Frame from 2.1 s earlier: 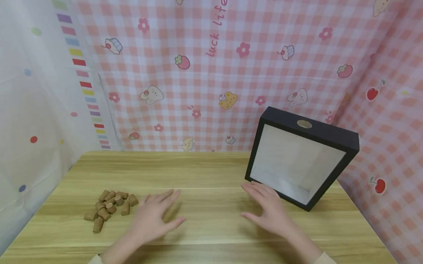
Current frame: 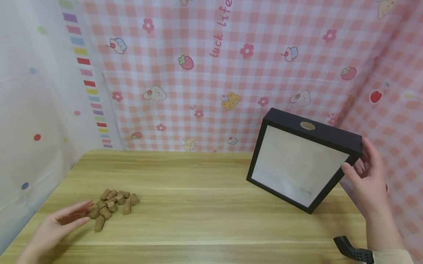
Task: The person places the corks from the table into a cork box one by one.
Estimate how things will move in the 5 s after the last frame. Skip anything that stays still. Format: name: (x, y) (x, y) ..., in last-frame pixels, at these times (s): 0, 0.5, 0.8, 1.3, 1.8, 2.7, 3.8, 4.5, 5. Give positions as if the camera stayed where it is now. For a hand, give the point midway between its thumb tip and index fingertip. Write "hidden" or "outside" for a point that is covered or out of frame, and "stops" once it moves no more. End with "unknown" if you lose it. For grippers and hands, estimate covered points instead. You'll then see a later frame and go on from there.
black cork box with clear front: (301, 161) (301, 161) (302, 161) (283, 159) (255, 158) (218, 160) (214, 159) stops
brown cork: (93, 214) (93, 214) (92, 217) (91, 218) (90, 216) (97, 194) (166, 140) (209, 120) (214, 119)
left hand: (95, 205) (98, 210) (99, 212) (98, 212) (97, 209) (103, 190) (166, 142) (211, 121) (216, 119)
right hand: (346, 151) (344, 151) (343, 150) (322, 146) (293, 143) (257, 141) (252, 138) stops

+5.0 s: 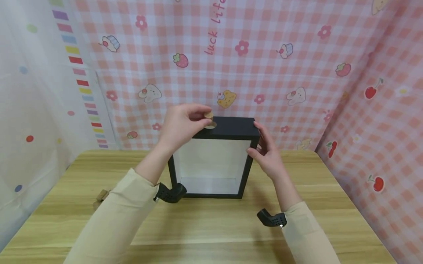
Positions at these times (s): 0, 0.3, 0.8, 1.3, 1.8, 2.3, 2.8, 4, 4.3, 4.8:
brown cork: (209, 117) (219, 184) stops
left hand: (211, 117) (212, 116) (196, 115) (163, 123) (145, 137) (133, 155) (109, 176) (99, 217) (100, 220) (99, 221)

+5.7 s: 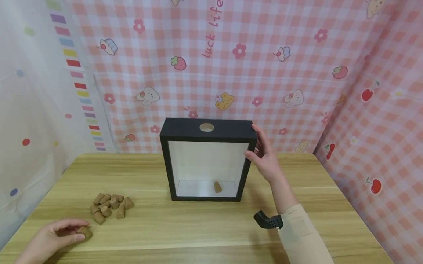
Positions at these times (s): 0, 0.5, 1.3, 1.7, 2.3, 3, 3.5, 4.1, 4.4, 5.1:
brown cork: (85, 232) (93, 212) (130, 165) (145, 148) (174, 124) (206, 121) (208, 188) stops
left hand: (92, 225) (99, 204) (131, 160) (148, 145) (174, 122) (207, 118) (211, 122) (194, 121) (177, 126) (129, 157)

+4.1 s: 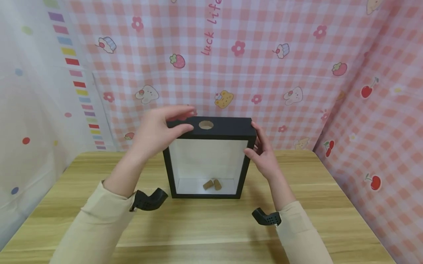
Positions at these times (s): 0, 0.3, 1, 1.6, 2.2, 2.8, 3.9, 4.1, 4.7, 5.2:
brown cork: (99, 196) (99, 196) (99, 196) (99, 196) (99, 196) (101, 193) (96, 188) (99, 180) (120, 169) (143, 164)
left hand: (194, 119) (176, 124) (129, 155) (106, 181) (106, 188) (107, 191) (104, 184) (107, 176) (126, 165) (147, 161)

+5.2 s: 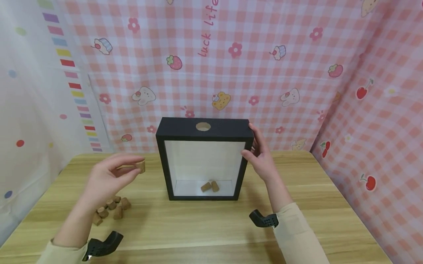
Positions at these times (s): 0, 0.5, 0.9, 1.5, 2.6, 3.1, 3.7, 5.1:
brown cork: (140, 166) (165, 156) (185, 142) (205, 123) (188, 186) stops
left hand: (144, 163) (166, 155) (186, 142) (207, 121) (206, 118) (197, 124) (168, 134) (96, 194)

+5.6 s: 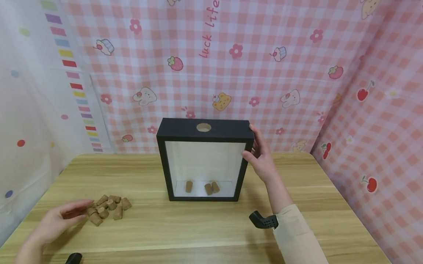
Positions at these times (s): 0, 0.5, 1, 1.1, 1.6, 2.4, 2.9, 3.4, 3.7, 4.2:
brown cork: (92, 210) (92, 210) (91, 211) (91, 211) (88, 212) (92, 198) (111, 188) (139, 186) (152, 181) (177, 169)
left hand: (96, 205) (98, 207) (97, 208) (97, 208) (92, 208) (96, 194) (113, 184) (140, 181) (152, 177) (176, 165)

